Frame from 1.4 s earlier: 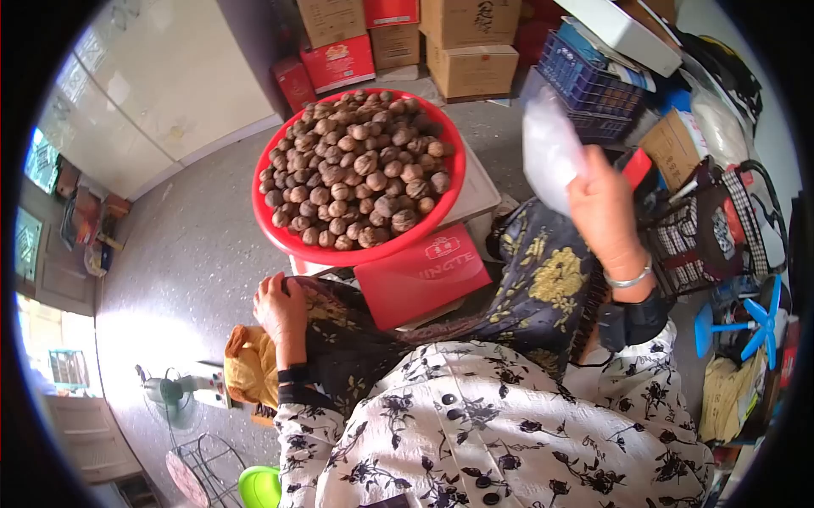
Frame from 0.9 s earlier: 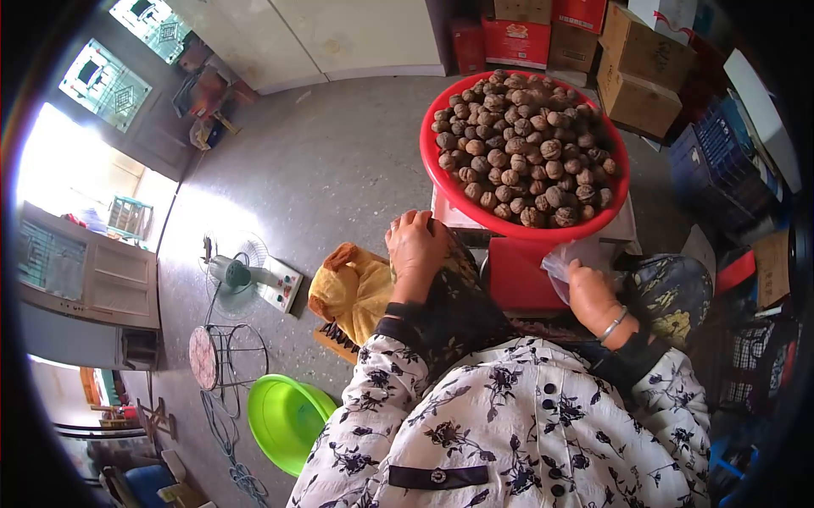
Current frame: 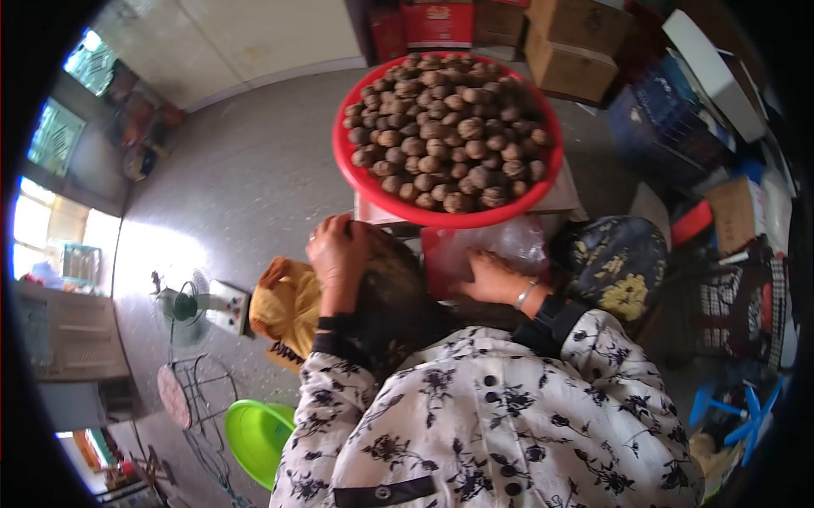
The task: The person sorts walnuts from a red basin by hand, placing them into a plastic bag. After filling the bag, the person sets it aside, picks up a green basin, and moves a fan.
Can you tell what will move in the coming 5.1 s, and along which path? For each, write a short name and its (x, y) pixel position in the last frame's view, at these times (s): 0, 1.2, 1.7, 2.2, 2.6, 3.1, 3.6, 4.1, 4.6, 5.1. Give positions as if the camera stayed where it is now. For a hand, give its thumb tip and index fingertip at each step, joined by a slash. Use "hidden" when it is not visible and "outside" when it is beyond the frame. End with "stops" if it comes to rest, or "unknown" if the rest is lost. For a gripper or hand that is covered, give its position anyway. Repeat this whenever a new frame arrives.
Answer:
bunch of clear plastic bags: (490, 254) (517, 260) stops
small clear plastic bag: hidden (480, 256) (454, 249) (433, 250) (421, 239) (422, 246) (429, 248) (436, 246) (444, 245) (433, 251)
brown walnut: hidden hidden hidden hidden hidden (483, 174) (474, 169) (464, 175) (449, 228) hidden
left hand: (353, 224)/(347, 218) (356, 227)/(349, 217) (439, 244)/(435, 238) (410, 247)/(413, 242) (386, 231)/(393, 229) (387, 233)/(391, 232) (396, 235)/(400, 232) (405, 231)/(407, 229) (413, 228)/(413, 230) (401, 232)/(405, 233)
right hand: (453, 287)/(468, 255) (498, 248)/(495, 253) (457, 254)/(451, 259) (456, 232)/(452, 237) (468, 180)/(472, 178) (477, 184)/(490, 170) (476, 182)/(469, 157) (471, 188)/(458, 166) (459, 238)/(438, 202) (490, 193)/(495, 184)

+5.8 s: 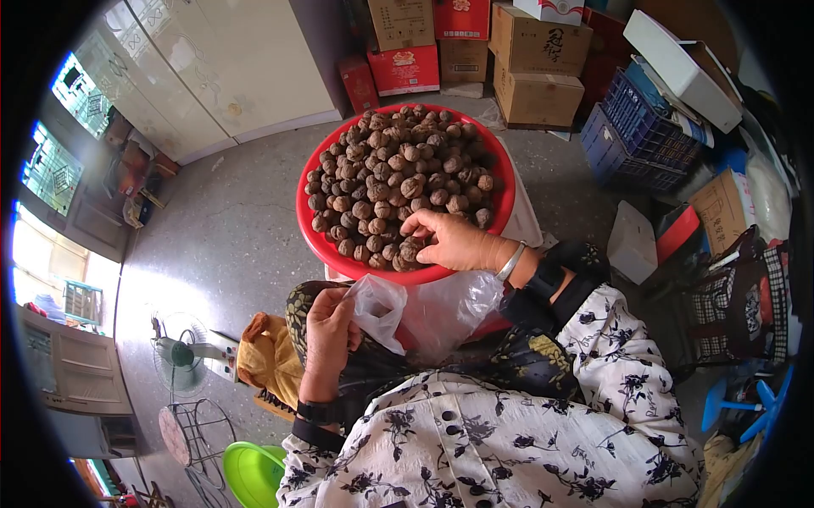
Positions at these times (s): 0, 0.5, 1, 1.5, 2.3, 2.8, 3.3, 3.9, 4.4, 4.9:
small clear plastic bag: (378, 310) (382, 311) (352, 305) (347, 305) (344, 305) (346, 304) (347, 303) (354, 304) (354, 305) (347, 306)
brown walnut: (412, 246) (389, 269) hidden hidden hidden hidden hidden hidden hidden hidden
left hand: (349, 295)/(352, 296) (353, 295)/(356, 296) (316, 294)/(318, 295) (314, 296)/(318, 298) (310, 297)/(314, 300) (310, 297)/(315, 300) (312, 294)/(316, 298) (318, 293)/(321, 297) (318, 293)/(322, 296) (311, 296)/(317, 298)
right hand: (421, 252)/(411, 235) (400, 280)/(389, 259) (511, 218)/(511, 211) (598, 240)/(588, 254) (592, 241)/(588, 243) (594, 237)/(589, 239) (606, 248)/(601, 247) (568, 270)/(578, 256) (573, 270)/(581, 256) (589, 274)/(598, 259)

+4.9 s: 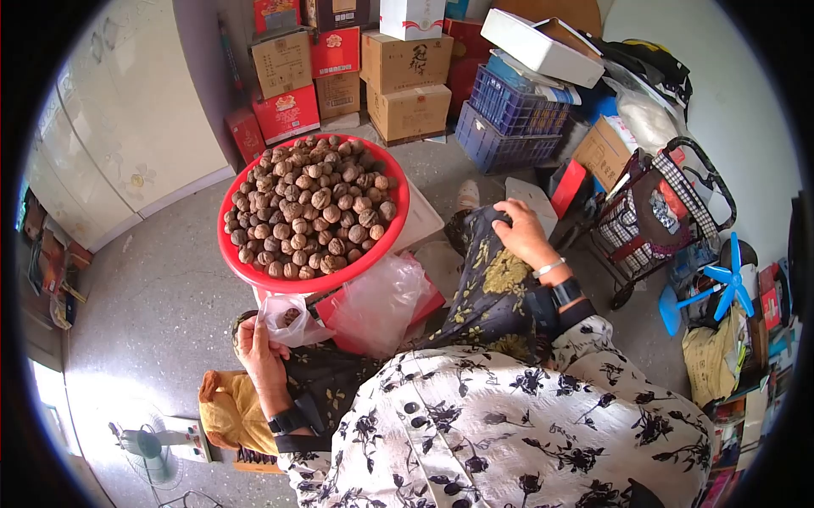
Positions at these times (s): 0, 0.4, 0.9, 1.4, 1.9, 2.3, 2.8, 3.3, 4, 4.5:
small clear plastic bag: (293, 321) (294, 321) (296, 320) (294, 321) (294, 321) (296, 321) (312, 317) (327, 318) stops
brown walnut: (328, 264) (328, 264) (328, 264) (328, 264) (328, 264) (328, 264) (328, 264) (328, 264) (343, 262) (326, 304)
left hand: (257, 321)/(262, 322) (258, 322)/(263, 323) (260, 320)/(264, 321) (261, 320)/(264, 322) (261, 319)/(265, 321) (261, 320)/(265, 322) (277, 311)/(280, 313) (298, 314)/(302, 316) (300, 312)/(306, 307) (303, 312)/(309, 309)
right hand: (496, 223)/(499, 208) (502, 218)/(505, 202) (496, 219)/(500, 203) (503, 216)/(505, 201) (491, 215)/(493, 200) (488, 222)/(491, 203) (453, 246)/(454, 230) (355, 256)/(356, 244) (346, 270)/(338, 252) (335, 305)/(325, 277)

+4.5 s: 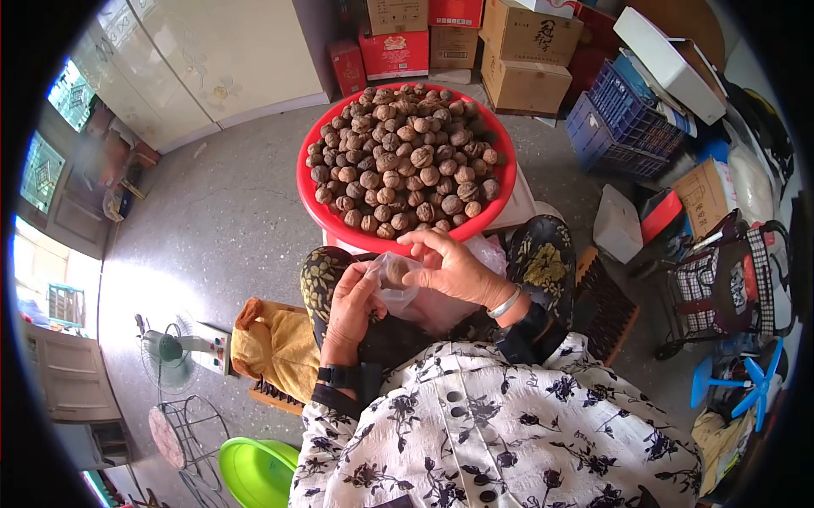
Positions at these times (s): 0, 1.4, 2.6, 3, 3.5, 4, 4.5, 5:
bunch of clear plastic bags: (454, 292) (461, 266) (465, 279) stops
small clear plastic bag: (396, 284) (370, 280) (407, 278) (403, 278) stops
brown walnut: (490, 189) (490, 189) (490, 189) (491, 184) (490, 198) (448, 238) hidden hidden
left hand: (370, 271)/(377, 269) (337, 272)/(339, 273) (381, 270)/(382, 270) (381, 271)/(384, 263) stops
right hand: (407, 276)/(404, 243) (415, 307)/(405, 278) (448, 277)/(462, 274) (490, 199)/(491, 173) (489, 196)/(490, 195) (459, 232)/(454, 228) (429, 251)/(429, 245) (473, 214)/(480, 207)

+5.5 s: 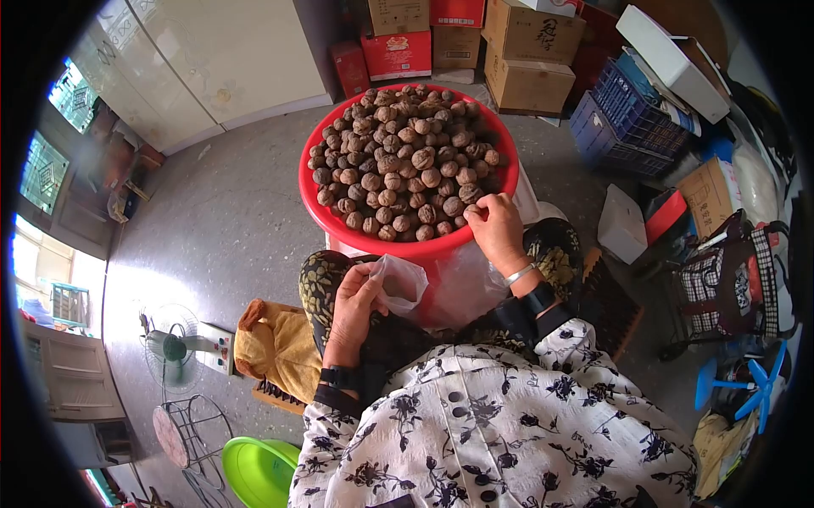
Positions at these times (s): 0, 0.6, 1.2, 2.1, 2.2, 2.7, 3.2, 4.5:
brown walnut: (471, 193) (471, 193) (471, 193) (471, 193) (475, 204) (476, 205) (479, 210) hidden
right hand: (470, 211)/(482, 207) (471, 211)/(483, 206) (458, 221)/(457, 220) (459, 222)/(467, 213) (470, 215)/(481, 203) (468, 213)/(483, 196) (481, 218)/(482, 199) (453, 233)/(458, 225)

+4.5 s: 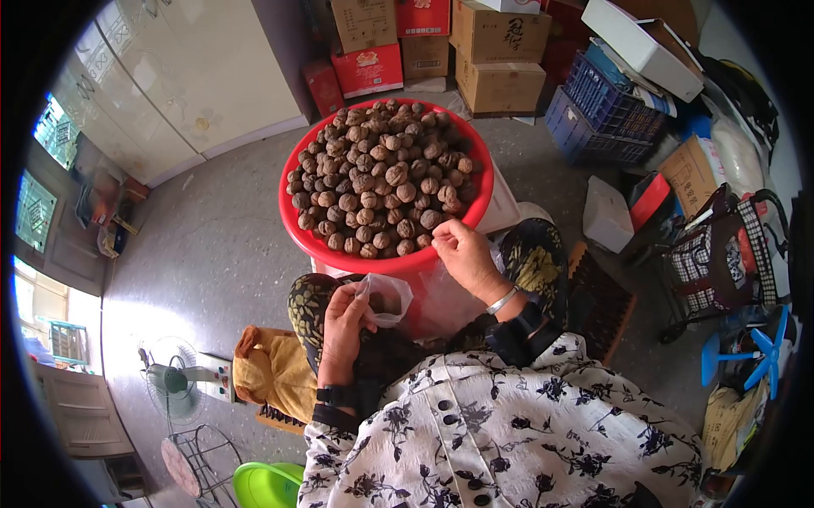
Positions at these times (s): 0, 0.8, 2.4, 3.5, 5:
brown walnut: (431, 220) (428, 226) (399, 264) hidden hidden
light brown walnut: hidden hidden (448, 222) (450, 206) (432, 230)
right hand: (431, 245)/(436, 236) (427, 235)/(436, 217) (398, 272)/(401, 258) (449, 214)/(447, 189) (432, 235)/(432, 224)

